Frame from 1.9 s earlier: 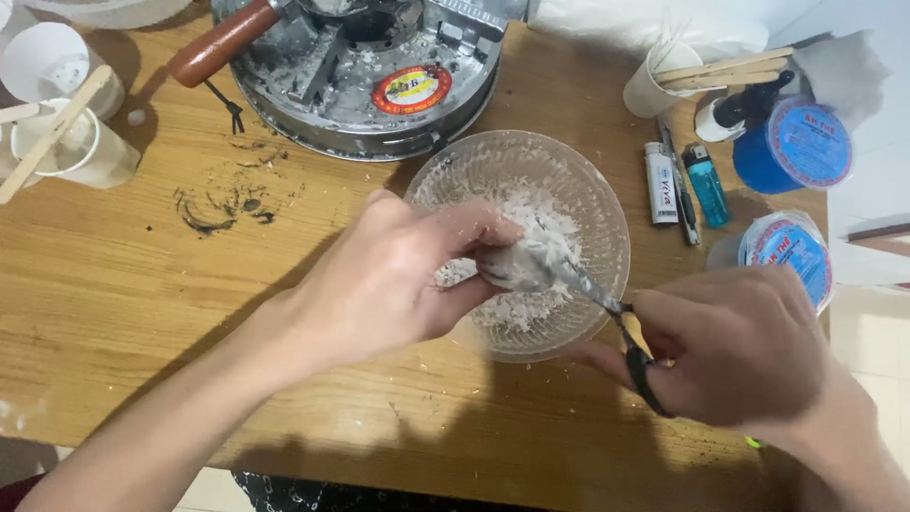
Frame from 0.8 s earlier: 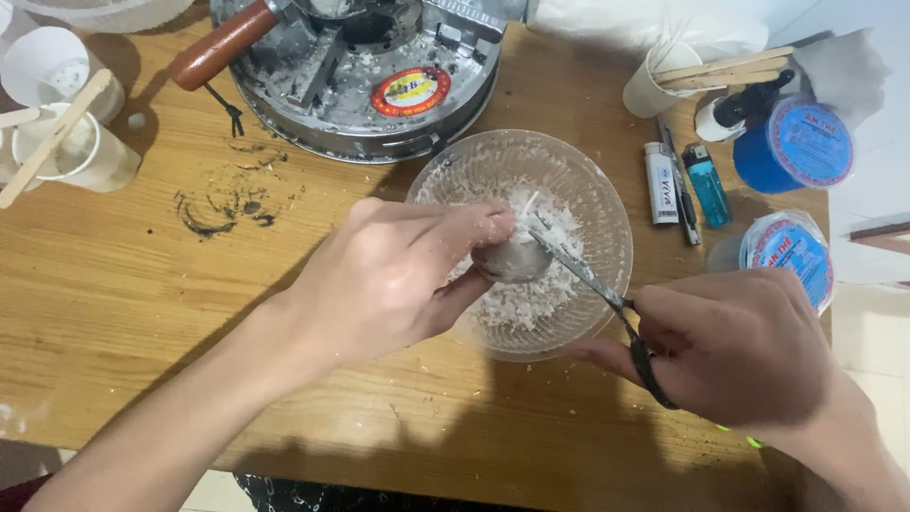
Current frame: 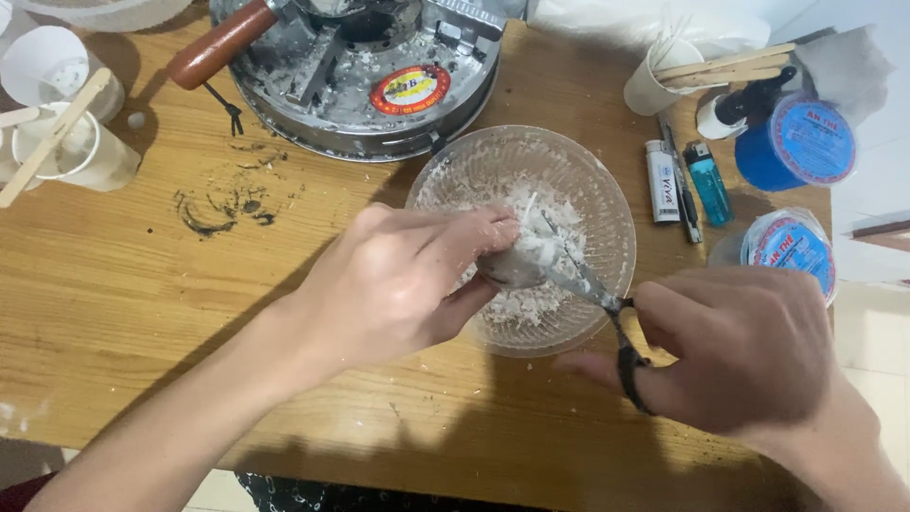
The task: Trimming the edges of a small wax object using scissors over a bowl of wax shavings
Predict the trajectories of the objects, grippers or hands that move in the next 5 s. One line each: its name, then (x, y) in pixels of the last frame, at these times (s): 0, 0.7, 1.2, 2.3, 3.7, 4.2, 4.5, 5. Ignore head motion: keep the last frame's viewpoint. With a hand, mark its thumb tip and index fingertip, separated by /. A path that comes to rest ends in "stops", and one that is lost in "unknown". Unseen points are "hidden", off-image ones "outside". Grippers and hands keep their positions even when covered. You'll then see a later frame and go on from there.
small grey-white wax candle with wick: (516, 260) (517, 262) (521, 230) (514, 206) (521, 208) (529, 217) (520, 212) (539, 223)
black-handled metal scissors: (611, 303) (610, 301) (637, 295) (628, 308) (608, 297) (610, 285) (618, 289) (617, 296)
left hand: (505, 272)/(497, 240) (503, 270)/(491, 257) (508, 226)/(489, 236) (504, 216)/(486, 238) (527, 263)/(523, 171) (507, 213)/(507, 178) (499, 234)/(490, 175) (543, 263)/(542, 226)
right hand: (564, 345)/(692, 349) (563, 341)/(685, 349) (589, 356)/(714, 339) (586, 358)/(712, 351) (561, 329)/(671, 355) (565, 316)/(668, 345) (573, 324)/(685, 351) (568, 345)/(670, 360)

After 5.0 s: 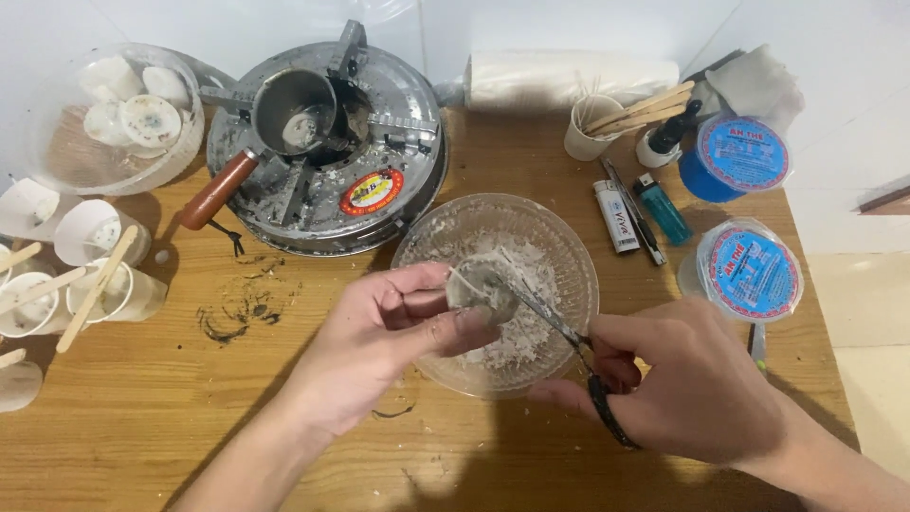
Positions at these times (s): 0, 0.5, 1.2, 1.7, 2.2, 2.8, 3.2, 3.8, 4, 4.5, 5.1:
small grey-white wax candle with wick: (482, 290) (491, 310) (478, 296) (484, 299) (483, 298) (487, 304) (482, 302) (475, 297) (471, 294) (487, 313) (480, 296)
left hand: (487, 326)/(490, 289) (504, 347)/(485, 347) (495, 332)/(471, 346) (497, 333)/(491, 338) (488, 336)/(487, 318) (484, 341)/(484, 292) (490, 343)/(505, 294) (489, 331)/(499, 321) (487, 324)/(474, 338) (500, 345)/(510, 332) (488, 335)/(490, 314)
right hand: (539, 390)/(631, 388) (534, 388)/(630, 370) (534, 392)/(636, 383) (543, 393)/(646, 377) (550, 398)/(649, 375) (551, 396)/(650, 368) (541, 403)/(640, 370) (542, 370)/(630, 390) (544, 370)/(634, 389) (544, 375)/(637, 395) (547, 401)/(652, 383)

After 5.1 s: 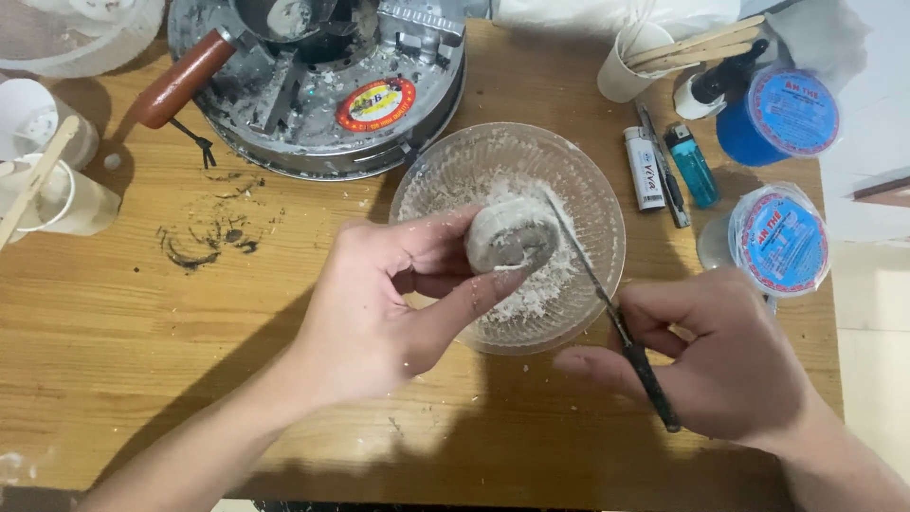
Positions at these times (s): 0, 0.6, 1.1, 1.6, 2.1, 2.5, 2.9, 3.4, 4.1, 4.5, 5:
small grey-white wax candle with wick: (512, 238) (508, 241) (515, 260) (507, 238) (518, 261) (512, 238) (536, 292) (543, 311) (530, 305) (517, 289) (511, 272)
black-handled metal scissors: (610, 307) (599, 308) (597, 301) (610, 316) (601, 306) (612, 313) (631, 288) (622, 308) (617, 316) (622, 301) (625, 291)
left hand: (517, 284)/(521, 260) (514, 286)/(514, 271) (528, 307)/(541, 291) (501, 282)/(491, 220) (521, 306)/(534, 268) (515, 286)/(522, 238) (526, 336)/(556, 316) (532, 347)/(560, 324) (525, 343)/(557, 315) (507, 322)/(537, 294) (503, 302)/(529, 288)
right hand: (563, 362)/(686, 352) (558, 347)/(674, 363) (541, 366)/(659, 347) (558, 359)/(684, 357) (552, 355)/(673, 363) (563, 361)/(688, 354) (587, 339)/(691, 324) (578, 367)/(678, 303) (584, 373)/(659, 331) (593, 345)/(710, 337) (593, 330)/(713, 335)

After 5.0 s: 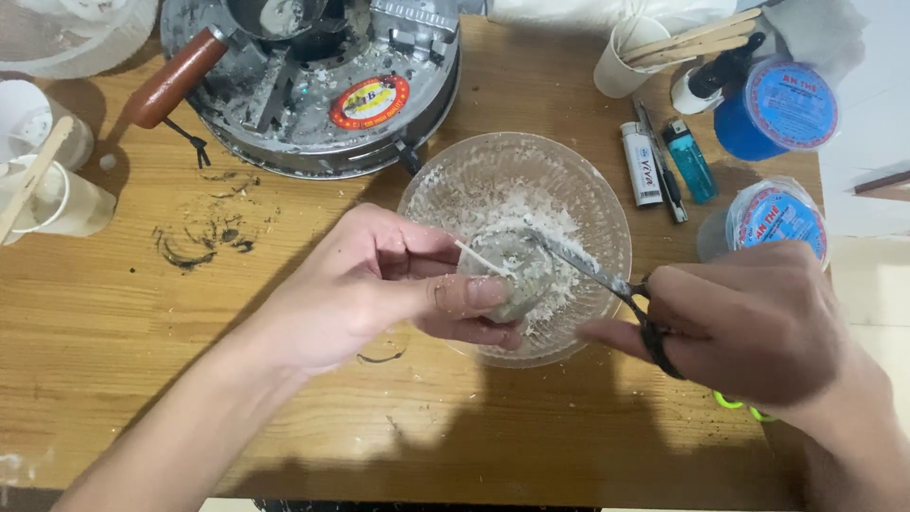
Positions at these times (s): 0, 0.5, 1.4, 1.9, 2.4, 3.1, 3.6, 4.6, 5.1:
small grey-white wax candle with wick: (505, 270) (512, 294) (496, 236) (503, 240) (499, 238) (486, 230) (502, 255) (510, 260) (493, 254)
black-handled metal scissors: (621, 289) (608, 312) (613, 297) (594, 300) (594, 303) (597, 307) (592, 302) (596, 302) (603, 308)
left hand: (497, 301)/(524, 287) (507, 325)/(527, 306) (498, 283)/(508, 270) (487, 268)/(479, 218) (495, 275)/(470, 226) (472, 260)/(461, 219) (492, 286)/(477, 237) (492, 289)/(485, 247) (489, 284)/(479, 260)
right hand: (590, 328)/(710, 333) (567, 373)/(687, 348) (576, 345)/(682, 345) (542, 384)/(660, 345) (550, 349)/(670, 357) (557, 351)/(664, 366) (539, 367)/(673, 352) (542, 360)/(662, 342) (563, 336)/(679, 364)

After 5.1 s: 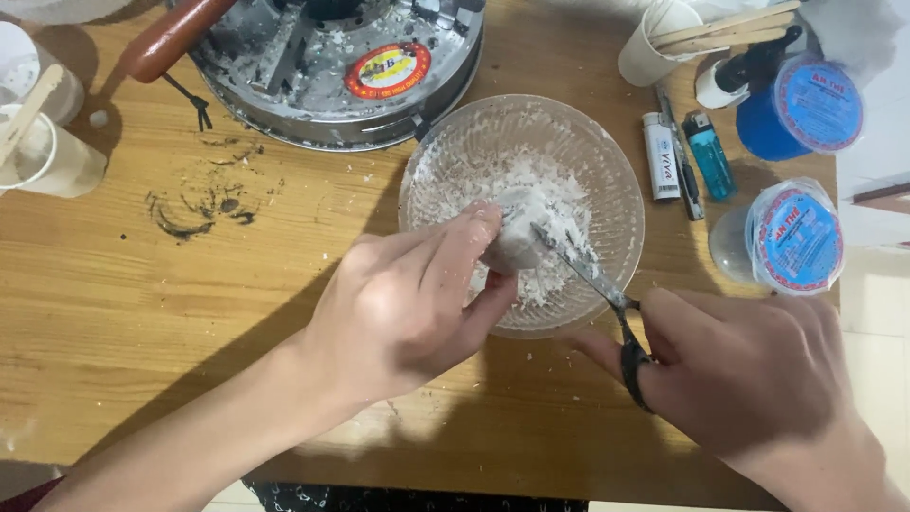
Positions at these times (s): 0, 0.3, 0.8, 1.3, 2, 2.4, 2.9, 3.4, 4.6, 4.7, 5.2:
small grey-white wax candle with wick: (515, 236) (516, 228) (527, 248) (523, 238) (541, 232) (547, 253) stops
black-handled metal scissors: (617, 299) (623, 293) (620, 301) (624, 283) (641, 276) (637, 287) (642, 297) (636, 295) (638, 290) stops
left hand: (507, 267)/(501, 241) (502, 258)/(497, 217) (514, 276)/(503, 239) (505, 263)/(507, 241) (516, 261)/(521, 227) (516, 279)/(539, 214) (518, 282)/(533, 218) (515, 279)/(535, 217) (517, 275)/(525, 217) (519, 273)/(525, 211) (515, 279)/(531, 219)
right hand: (573, 325)/(692, 359) (570, 340)/(703, 360) (575, 347)/(698, 360) (575, 343)/(706, 346) (594, 332)/(726, 341) (591, 359)/(720, 320) (612, 346)/(733, 338) (591, 352)/(727, 326) (605, 338)/(730, 335) (611, 333)/(735, 332) (595, 346)/(734, 326)

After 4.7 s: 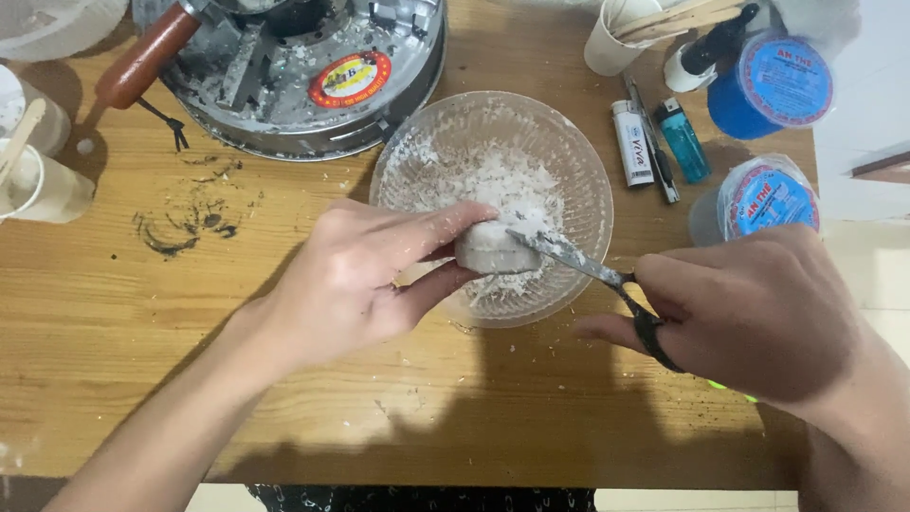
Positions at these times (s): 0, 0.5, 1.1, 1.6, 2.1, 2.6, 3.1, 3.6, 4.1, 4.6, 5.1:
small grey-white wax candle with wick: (499, 247) (505, 252) (493, 237) (495, 249) (480, 219) (552, 201) (496, 178) (517, 162) (556, 229) (491, 175) (485, 195)
black-handled metal scissors: (613, 279) (610, 278) (617, 269) (616, 282) (622, 246) (638, 206) (670, 225) (659, 226) (693, 239) (664, 259) (671, 235)
left hand: (482, 271)/(481, 210) (481, 277)/(487, 218) (477, 259)/(479, 205) (469, 264)/(477, 209) (455, 232)/(459, 182) (571, 259)/(565, 218) (520, 202)/(474, 235) (540, 182)/(507, 231) (524, 229)/(517, 252) (470, 204)/(467, 152) (440, 203)/(468, 186)
right hand: (586, 324)/(706, 315) (570, 338)/(701, 309) (581, 332)/(713, 311) (580, 336)/(704, 320) (589, 299)/(718, 293) (718, 215)/(745, 260) (753, 220)/(806, 287) (750, 236)/(791, 284) (653, 287)/(739, 299) (624, 309)/(750, 283) (710, 280)/(747, 273)

